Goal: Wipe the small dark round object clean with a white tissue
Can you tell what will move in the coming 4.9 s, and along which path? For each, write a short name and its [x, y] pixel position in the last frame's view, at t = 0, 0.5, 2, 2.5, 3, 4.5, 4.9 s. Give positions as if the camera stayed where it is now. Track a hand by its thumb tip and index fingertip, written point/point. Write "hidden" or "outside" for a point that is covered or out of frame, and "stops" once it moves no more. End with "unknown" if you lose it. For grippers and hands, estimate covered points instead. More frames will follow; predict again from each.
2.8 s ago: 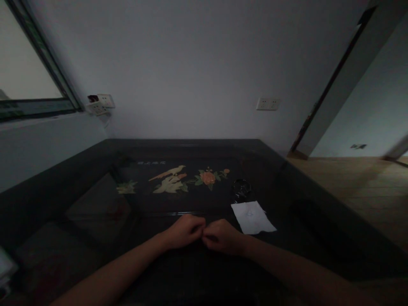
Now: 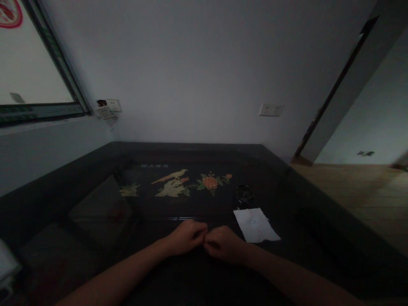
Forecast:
left hand: [203, 237]/[199, 241] [203, 236]/[200, 241] [204, 235]/[201, 241] [204, 235]/[201, 241] [204, 234]/[201, 240] [244, 207]/[240, 186] [250, 204]/[240, 182]
right hand: [206, 247]/[209, 252] [206, 247]/[209, 252] [205, 246]/[209, 251] [206, 246]/[211, 251] [206, 246]/[211, 252] [259, 203]/[258, 203] [258, 216]/[257, 207]

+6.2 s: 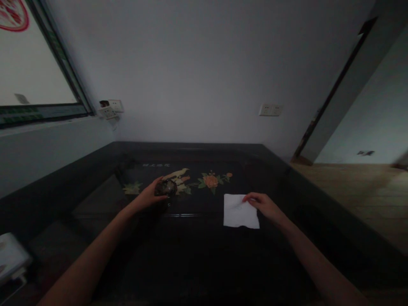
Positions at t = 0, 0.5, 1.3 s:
white tissue: [241, 211] [186, 230] [159, 225]
left hand: [167, 196]/[165, 177] [167, 195]/[165, 179] [161, 189]/[160, 178]
right hand: [248, 202]/[243, 204] [202, 222]/[191, 214] [160, 239]/[160, 222]

